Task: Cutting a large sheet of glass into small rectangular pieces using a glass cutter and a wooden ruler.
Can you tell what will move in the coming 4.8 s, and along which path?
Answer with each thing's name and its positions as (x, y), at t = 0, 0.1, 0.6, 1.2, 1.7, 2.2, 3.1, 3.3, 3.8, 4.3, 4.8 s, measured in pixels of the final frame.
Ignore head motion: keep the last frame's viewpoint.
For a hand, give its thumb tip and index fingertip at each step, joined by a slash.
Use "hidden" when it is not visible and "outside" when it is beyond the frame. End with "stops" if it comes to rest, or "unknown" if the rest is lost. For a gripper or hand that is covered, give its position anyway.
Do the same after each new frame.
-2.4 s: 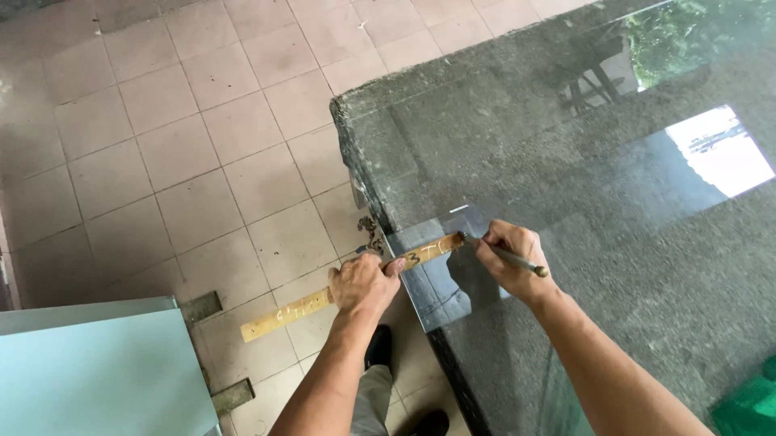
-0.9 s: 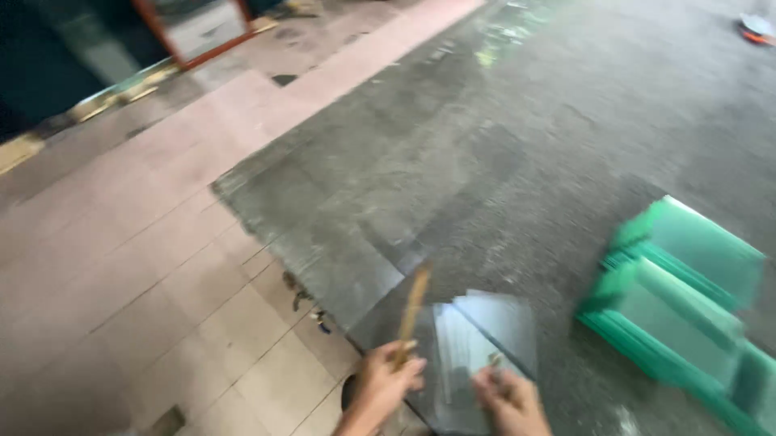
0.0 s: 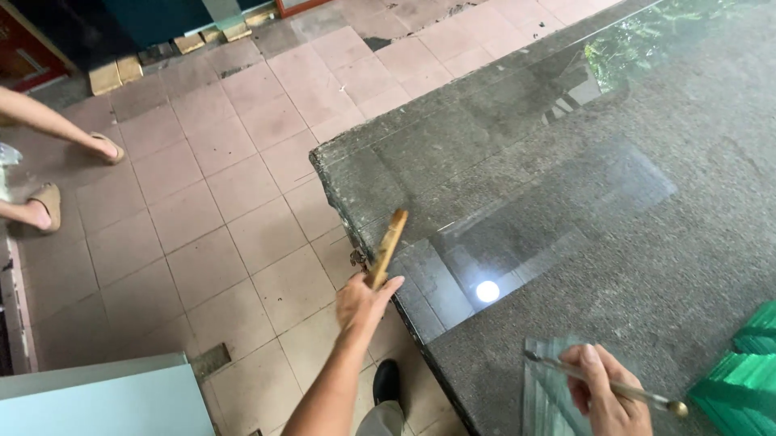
wooden ruler: (376, 276) (396, 267) (383, 273) (324, 309) (327, 300) (329, 300) (357, 350) (366, 377) (372, 317) (344, 326) (546, 379)
metal pen-style glass cutter: (604, 381) (584, 364) (500, 377) (505, 282) (464, 251) (450, 245) (490, 306) (507, 336) (540, 406) outside (644, 434)
clear glass strip: (533, 240) (538, 239) (527, 238) (515, 239) (516, 247) stops
left hand: (401, 281)/(381, 289) (411, 275)/(388, 278) (403, 274)/(389, 276) (359, 277)/(347, 294) (366, 272)/(351, 289) (369, 273)/(354, 292) (399, 323)/(385, 342) (410, 347)/(395, 366) (393, 302)/(390, 306) (377, 370)/(379, 371) (548, 396)/(522, 371)
right hand: (593, 352)/(572, 358) (560, 343)/(547, 351) (516, 365)/(518, 366) (479, 274)/(477, 280) (440, 243)/(443, 252) (426, 241)/(436, 248) (466, 299)/(477, 302) (481, 323)/(491, 327) outside outside (635, 428)/(643, 426)

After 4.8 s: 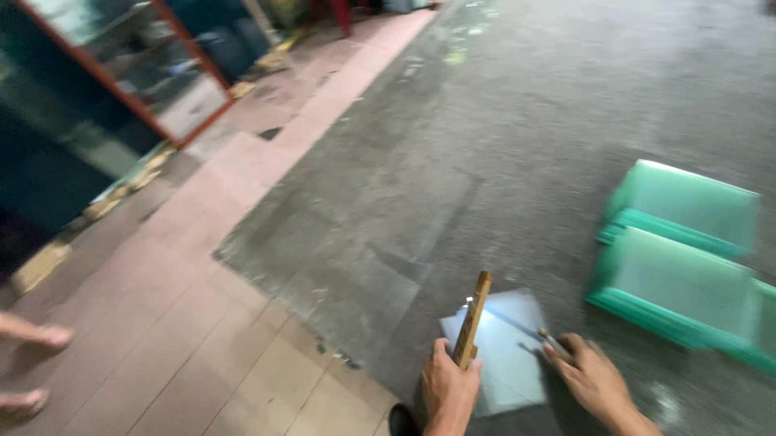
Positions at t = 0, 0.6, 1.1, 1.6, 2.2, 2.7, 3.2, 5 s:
wooden ruler: (466, 345) (304, 355) (301, 336) (273, 384) (269, 363) (271, 359) (289, 373) (366, 358)
metal pen-style glass cutter: (560, 350) (503, 352) hidden hidden (345, 267) (346, 269) (367, 278) hidden
clear glass strip: (406, 260) (393, 257) (382, 269) (367, 257) stops
left hand: (471, 359)/(447, 349) (317, 345)/(310, 354) (317, 333)/(311, 337) (286, 341)/(288, 362) (294, 321)/(288, 342) (294, 318)/(291, 339) (314, 333)/(311, 353) (372, 360)/(364, 358)
right hand: (548, 348)/(560, 343) (491, 357)/(496, 354) unknown

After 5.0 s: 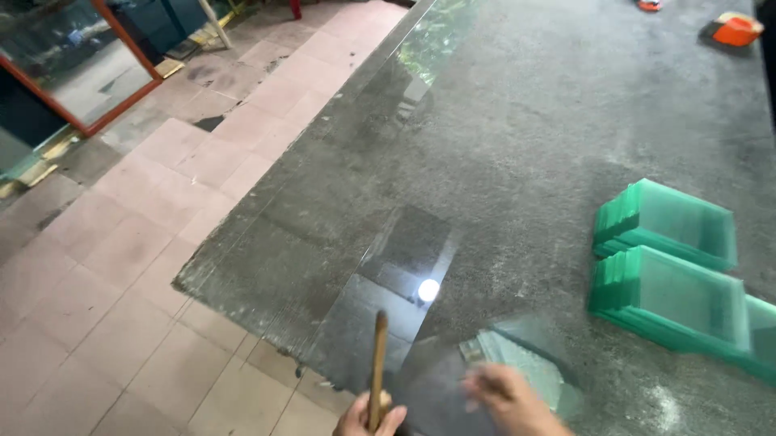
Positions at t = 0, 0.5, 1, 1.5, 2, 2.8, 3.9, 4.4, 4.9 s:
wooden ruler: (376, 394) outside outside (268, 431) (263, 430) (257, 419) (275, 426) outside (334, 403)
metal pen-style glass cutter: hidden (555, 328) (450, 210) (444, 222) (447, 216) (358, 296) (366, 306) (437, 349) (436, 322)
left hand: (385, 397)/(371, 393) outside outside (296, 376)/(291, 404) (290, 371)/(284, 394) (288, 363)/(280, 386) (305, 368)/(299, 394) (368, 407)/outside (344, 376)/(336, 389)
right hand: (477, 387)/(471, 385) (536, 343)/(548, 332) (446, 237)/(462, 211) (436, 251)/(452, 223) (438, 243)/(460, 225) (337, 300)/(341, 299) (345, 314)/(354, 310) (414, 352)/(423, 348) (441, 320)/(414, 300)

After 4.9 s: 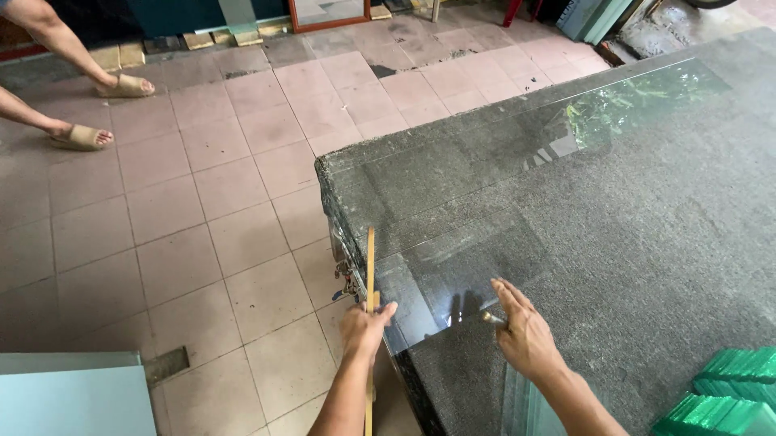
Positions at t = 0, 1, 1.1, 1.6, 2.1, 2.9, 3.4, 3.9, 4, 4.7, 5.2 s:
wooden ruler: (370, 325) (369, 308) (367, 296) (355, 288) (313, 298) (314, 284) (316, 283) (318, 290) (320, 292) (368, 365) (320, 330)
metal pen-style glass cutter: (500, 321) outside outside (535, 293) (495, 263) (465, 237) (444, 248) (444, 258) (445, 260) (507, 357) (469, 343)
clear glass strip: (463, 279) (440, 286) (440, 286) (440, 286) (431, 290) (433, 284) (433, 284) (433, 284) (433, 284) (433, 284) (424, 286)
left hand: (392, 310)/(376, 317) (392, 320)/(374, 324) (387, 301)/(368, 307) (372, 292)/(355, 294) (351, 275)/(337, 291) (359, 263)/(341, 279) (362, 263)/(341, 279) (363, 269)/(343, 284) (367, 275)/(347, 290) (400, 347)/(372, 356) (345, 322)/(342, 323)
right hand: (506, 322)/(492, 291) outside outside (521, 311)/(538, 299) (480, 283)/(506, 270) (447, 225)/(443, 236) (421, 241)/(430, 248) (424, 251)/(433, 254) (427, 257)/(436, 259) (479, 339)/(482, 339) (470, 329)/(460, 289)

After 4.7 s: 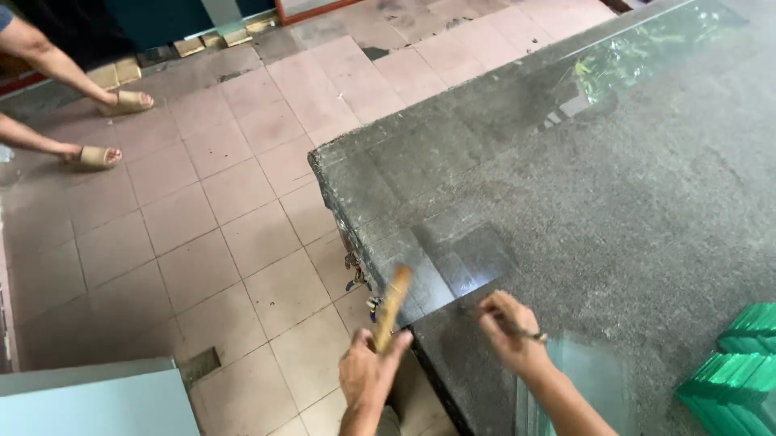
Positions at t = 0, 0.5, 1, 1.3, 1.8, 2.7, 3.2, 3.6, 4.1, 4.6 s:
wooden ruler: (380, 345) (332, 318) (395, 329) (351, 320) (328, 320) (330, 287) (333, 280) (333, 283) (346, 310) (385, 361)
metal pen-style glass cutter: (514, 326) (476, 310) (502, 348) (641, 398) (472, 241) (472, 227) (447, 218) (443, 227) (464, 260) (509, 330)
clear glass strip: (443, 260) (429, 264) (427, 266) (427, 266) (425, 268) (422, 275) stops
left hand: (408, 326)/(383, 336) (355, 306)/(352, 307) (412, 343)/(407, 346) (373, 316)/(365, 326) (345, 290)/(341, 314) (368, 255)/(350, 274) (372, 253)/(355, 271) (374, 253)/(356, 272) (390, 280)/(371, 302) (422, 344)/(389, 345)
right hand: (485, 310)/(488, 310) (478, 302)/(465, 264) (492, 366)/(492, 348) (607, 405)/(618, 400) (463, 268)/(484, 247) (457, 247)/(469, 248) (433, 224)/(436, 223) (429, 230)/(439, 232) (450, 260)/(459, 261) (490, 327)/(498, 328)

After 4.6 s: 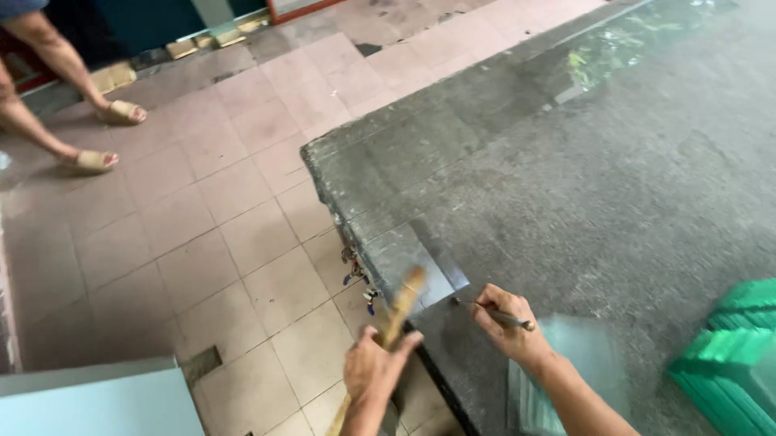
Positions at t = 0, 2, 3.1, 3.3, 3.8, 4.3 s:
wooden ruler: (378, 351) (523, 347) (468, 266) stops
metal pen-style glass cutter: (495, 314) hidden outside stops
loose pile of small clear glass rectangles: (565, 375) (565, 375) (546, 370) (533, 360) (528, 357) (581, 347)
left hand: (414, 333)/(383, 336) (536, 364)/(521, 376) (518, 375)/(477, 362) (530, 368)/(480, 358) (520, 362)/(470, 353) (541, 353)/(488, 281)
right hand: (479, 313)/(487, 314) outside (558, 366)/(602, 380) (539, 372)/(584, 382) (545, 374)/(562, 376) (584, 381)/(608, 361)

